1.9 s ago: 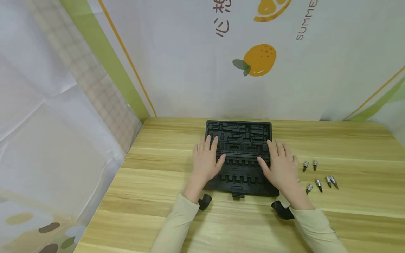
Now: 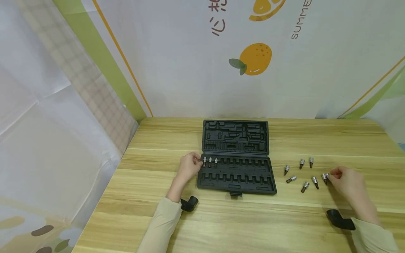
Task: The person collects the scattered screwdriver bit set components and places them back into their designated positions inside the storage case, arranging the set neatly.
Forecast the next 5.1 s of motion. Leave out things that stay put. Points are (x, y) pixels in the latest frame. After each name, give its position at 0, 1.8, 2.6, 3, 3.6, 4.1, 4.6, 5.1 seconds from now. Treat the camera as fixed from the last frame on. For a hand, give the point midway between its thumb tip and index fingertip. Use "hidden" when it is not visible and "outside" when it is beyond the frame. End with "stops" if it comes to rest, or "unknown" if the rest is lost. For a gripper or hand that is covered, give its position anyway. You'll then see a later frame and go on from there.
slim silver screwdriver bit socket: (328, 176) hidden (301, 166) (288, 163) (278, 161) (263, 157) (249, 160) (234, 157)

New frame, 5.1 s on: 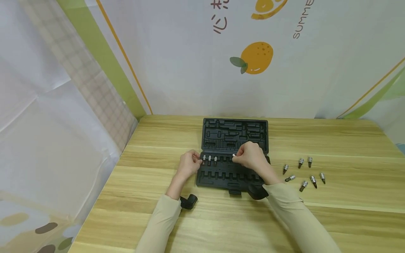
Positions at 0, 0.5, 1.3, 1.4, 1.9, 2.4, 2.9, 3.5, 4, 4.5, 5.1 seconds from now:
slim silver screwdriver bit socket: (234, 156) (223, 156) hidden hidden hidden (221, 161) stops
right hand: (233, 160) (222, 160) stops

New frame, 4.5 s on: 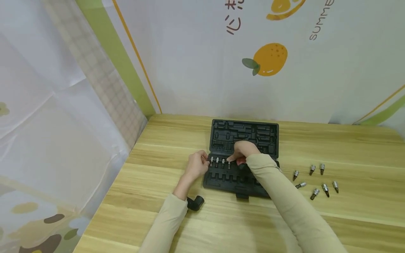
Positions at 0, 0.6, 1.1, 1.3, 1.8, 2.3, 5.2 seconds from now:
right hand: (229, 162) (228, 162) (232, 159) (237, 158) (254, 154) (279, 153) unknown

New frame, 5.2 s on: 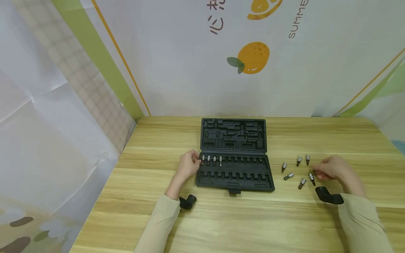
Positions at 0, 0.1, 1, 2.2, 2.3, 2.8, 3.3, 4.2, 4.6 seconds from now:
silver socket with short dark bit: hidden hidden (290, 163) (258, 156) (256, 156) (245, 157) (234, 159) (225, 159) (226, 160)

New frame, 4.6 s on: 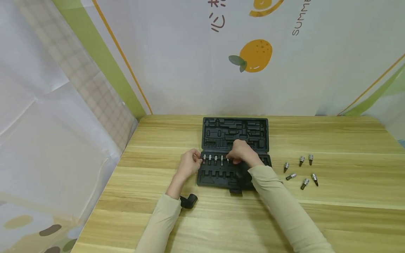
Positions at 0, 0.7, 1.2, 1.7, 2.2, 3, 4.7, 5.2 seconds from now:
right hand: (227, 158) (227, 159) (235, 155) (247, 154) (260, 155) (279, 158) unknown

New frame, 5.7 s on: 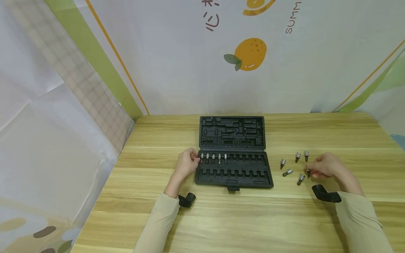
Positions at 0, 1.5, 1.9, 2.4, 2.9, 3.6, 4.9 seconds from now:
silver socket with long dark bit: (308, 172) (276, 160) (269, 159) (260, 156) (251, 155) (238, 155) (231, 157)
right hand: (306, 170) (273, 157) (266, 156) (257, 154) (249, 154) (234, 154) (231, 156)

